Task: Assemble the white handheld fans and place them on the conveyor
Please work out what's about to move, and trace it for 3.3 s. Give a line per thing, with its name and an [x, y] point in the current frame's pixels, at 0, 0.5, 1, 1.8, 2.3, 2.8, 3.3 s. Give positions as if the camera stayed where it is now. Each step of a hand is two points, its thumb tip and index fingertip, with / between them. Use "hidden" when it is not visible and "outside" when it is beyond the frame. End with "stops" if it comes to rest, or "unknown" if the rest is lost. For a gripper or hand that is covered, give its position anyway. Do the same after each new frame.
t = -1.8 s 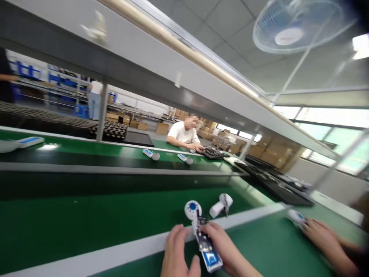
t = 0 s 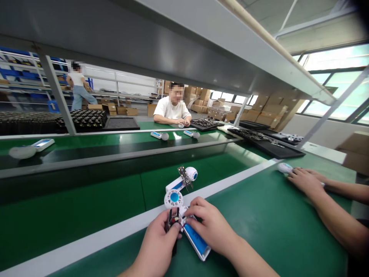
white handheld fan with blue battery: [186, 223] [184, 234] [183, 241] [182, 241] [184, 245] stops
left hand: [181, 220]/[181, 210] [178, 220]/[178, 209] [181, 224]/[181, 216] [180, 226]/[183, 221] [182, 228]/[186, 222] [179, 231]/[187, 224] [179, 229]/[187, 223]
right hand: [190, 218]/[184, 219] [190, 216]/[187, 227] [187, 228]/[185, 237] [188, 230]/[188, 236] [189, 232]/[188, 238] [189, 231]/[189, 238] [188, 226]/[186, 235]

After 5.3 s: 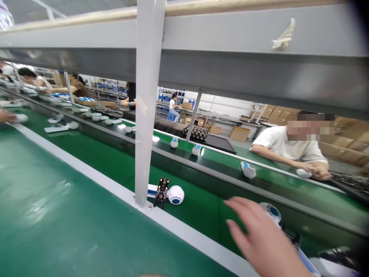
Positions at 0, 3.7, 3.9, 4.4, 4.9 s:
right hand: [235, 225]/[229, 207] outside outside outside outside

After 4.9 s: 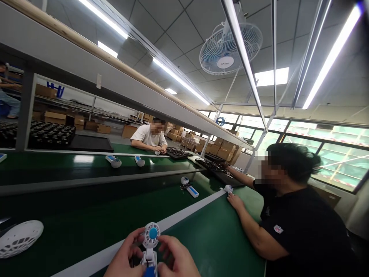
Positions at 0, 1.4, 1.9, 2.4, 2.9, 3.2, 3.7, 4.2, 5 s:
white handheld fan with blue battery: [150, 254] [160, 258] [159, 264] [145, 265] outside outside outside outside outside
left hand: [147, 262]/[144, 231] outside/[139, 238] [143, 259]/[143, 236] [141, 246]/[141, 235] [144, 258]/[151, 248] [145, 255]/[152, 247] [143, 260]/[152, 251] stops
right hand: [152, 274]/[151, 244] [165, 247]/[163, 250] [164, 251]/[162, 258] [155, 241]/[150, 249] [153, 254]/[149, 263] [152, 255]/[150, 266] [154, 255]/[154, 268] [152, 257]/[152, 269] [154, 256]/[154, 267]

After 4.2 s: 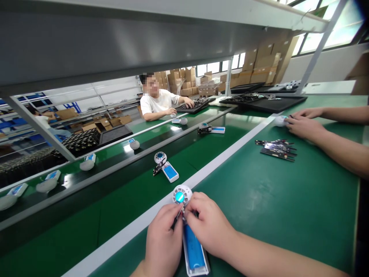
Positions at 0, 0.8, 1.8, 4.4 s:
white handheld fan with blue battery: [190, 231] [190, 229] [188, 231] [38, 251]
white handheld fan with blue battery: [212, 129] [212, 129] [212, 129] [177, 226]
left hand: [180, 213]/[187, 205] [180, 214]/[187, 206] [180, 213]/[185, 204] [179, 218]/[178, 195]
right hand: [188, 210]/[190, 221] [189, 209]/[191, 219] [189, 206]/[190, 214] [206, 230]/[203, 210]

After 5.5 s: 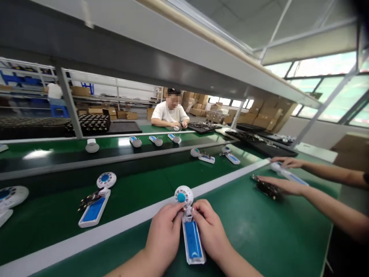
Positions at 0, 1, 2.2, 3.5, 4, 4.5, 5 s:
white handheld fan with blue battery: [190, 225] [251, 229] [256, 228] [178, 168] [141, 181] stops
white handheld fan with blue battery: [203, 156] [203, 156] [203, 156] [203, 156] [134, 172] [163, 200] [187, 216]
left hand: [181, 211]/[187, 204] [187, 217]/[190, 213] [187, 217]/[192, 212] [190, 223]/[193, 210] [189, 222]/[192, 214] [180, 225]/[185, 213] [185, 217]/[180, 196]
right hand: [193, 210]/[190, 216] [195, 219]/[192, 222] [193, 213]/[190, 217] [176, 157]/[179, 153] [150, 172]/[152, 166] [183, 196]/[184, 189] [187, 245]/[188, 210]

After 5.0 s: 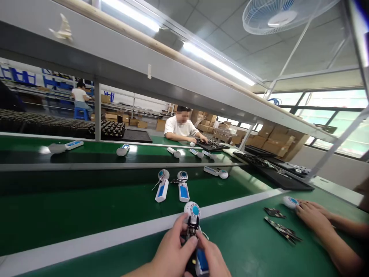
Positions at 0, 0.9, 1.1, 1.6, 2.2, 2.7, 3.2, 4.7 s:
white handheld fan with blue battery: [196, 237] [197, 238] [197, 238] [192, 243] [183, 253] [181, 251] [181, 251] [192, 194]
left hand: [192, 238]/[188, 214] [189, 229]/[193, 217] [188, 235]/[195, 219] [185, 230]/[190, 215] [193, 233]/[199, 228] [192, 234]/[198, 224] [191, 231]/[197, 225] unknown
right hand: [190, 272]/[193, 231] [204, 235]/[196, 237] [206, 239]/[199, 241] [199, 225]/[198, 233] [198, 233]/[198, 238] [199, 230]/[197, 235] [196, 228]/[193, 232] [181, 171]/[183, 168]

